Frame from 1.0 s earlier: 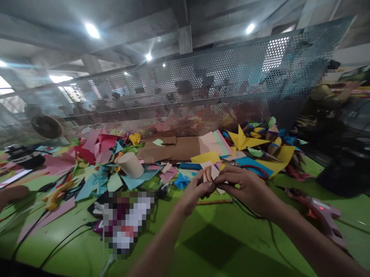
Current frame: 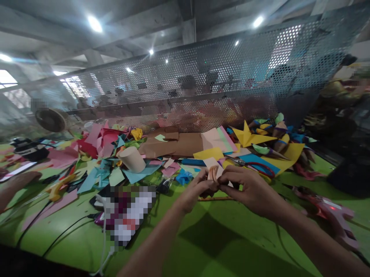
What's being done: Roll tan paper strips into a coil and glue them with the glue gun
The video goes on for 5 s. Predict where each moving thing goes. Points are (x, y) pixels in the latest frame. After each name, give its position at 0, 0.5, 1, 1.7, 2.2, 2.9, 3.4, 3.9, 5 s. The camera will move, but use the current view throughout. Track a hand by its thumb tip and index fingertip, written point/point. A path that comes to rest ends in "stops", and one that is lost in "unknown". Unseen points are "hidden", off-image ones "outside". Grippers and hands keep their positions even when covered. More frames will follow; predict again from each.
right hand: (219, 185)/(218, 190) (218, 179)/(222, 186) (219, 181)/(217, 185) (216, 183)/(216, 188) (215, 183)/(214, 190) (216, 180)/(216, 184) (218, 175)/(218, 179) (218, 177)/(221, 185) (217, 180)/(216, 186)

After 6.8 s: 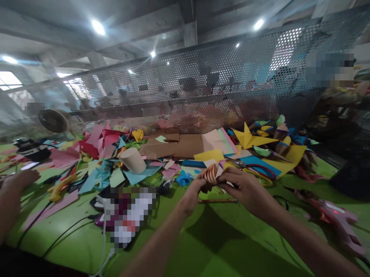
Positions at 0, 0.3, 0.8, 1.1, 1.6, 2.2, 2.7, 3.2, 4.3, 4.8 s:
tan paper strip coil: (210, 175) (213, 176) (213, 177) (215, 177) (215, 178) (216, 187) (217, 186) (218, 188) (216, 184) (217, 188)
left hand: (207, 179)/(214, 173) (210, 181)/(215, 174) (207, 182)/(213, 176) (210, 184)/(215, 178) (209, 183)/(213, 180) (219, 190)/(218, 188) (218, 191)/(216, 188) (220, 190)/(218, 188) (218, 185)/(219, 186) (218, 193)/(216, 190)

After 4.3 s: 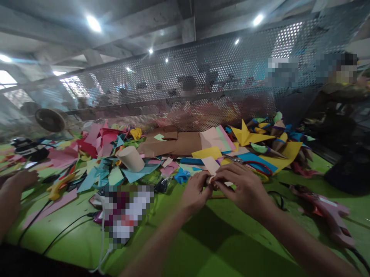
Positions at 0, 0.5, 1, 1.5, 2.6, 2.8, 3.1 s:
left hand: (214, 181)/(216, 182) (215, 189)/(213, 186) (215, 189)/(213, 186) (214, 188)/(215, 184) (217, 194)/(215, 190) (217, 194)/(215, 190) (216, 197)/(215, 193)
right hand: (218, 179)/(216, 181) (218, 182)/(217, 181) (219, 179)/(219, 182) (218, 180)/(214, 178) (216, 185)/(217, 189) (216, 187)/(213, 188) (215, 187)/(216, 191)

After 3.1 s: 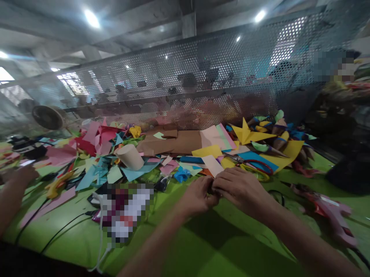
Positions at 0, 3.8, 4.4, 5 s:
tan paper strip coil: (212, 187) (208, 167) (212, 169) (211, 170)
left hand: (217, 195)/(215, 192) (215, 178)/(207, 172) (214, 180)/(212, 174) (211, 175)/(212, 174)
right hand: (216, 186)/(216, 190) (217, 175)/(212, 174) (218, 176)/(216, 177) (217, 178)/(214, 180)

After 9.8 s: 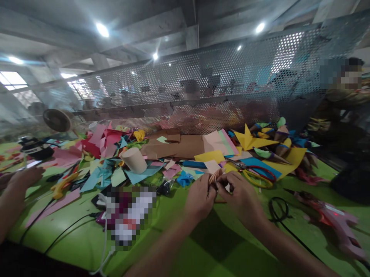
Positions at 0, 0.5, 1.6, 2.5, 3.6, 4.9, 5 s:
left hand: (212, 183)/(216, 184) (211, 184)/(216, 182) (211, 182)/(215, 177) stops
right hand: (219, 182)/(219, 185) (219, 183)/(219, 186) (217, 183)/(214, 185) (220, 181)/(217, 179) (220, 180)/(219, 178) (222, 180)/(219, 181) (221, 180)/(219, 182)

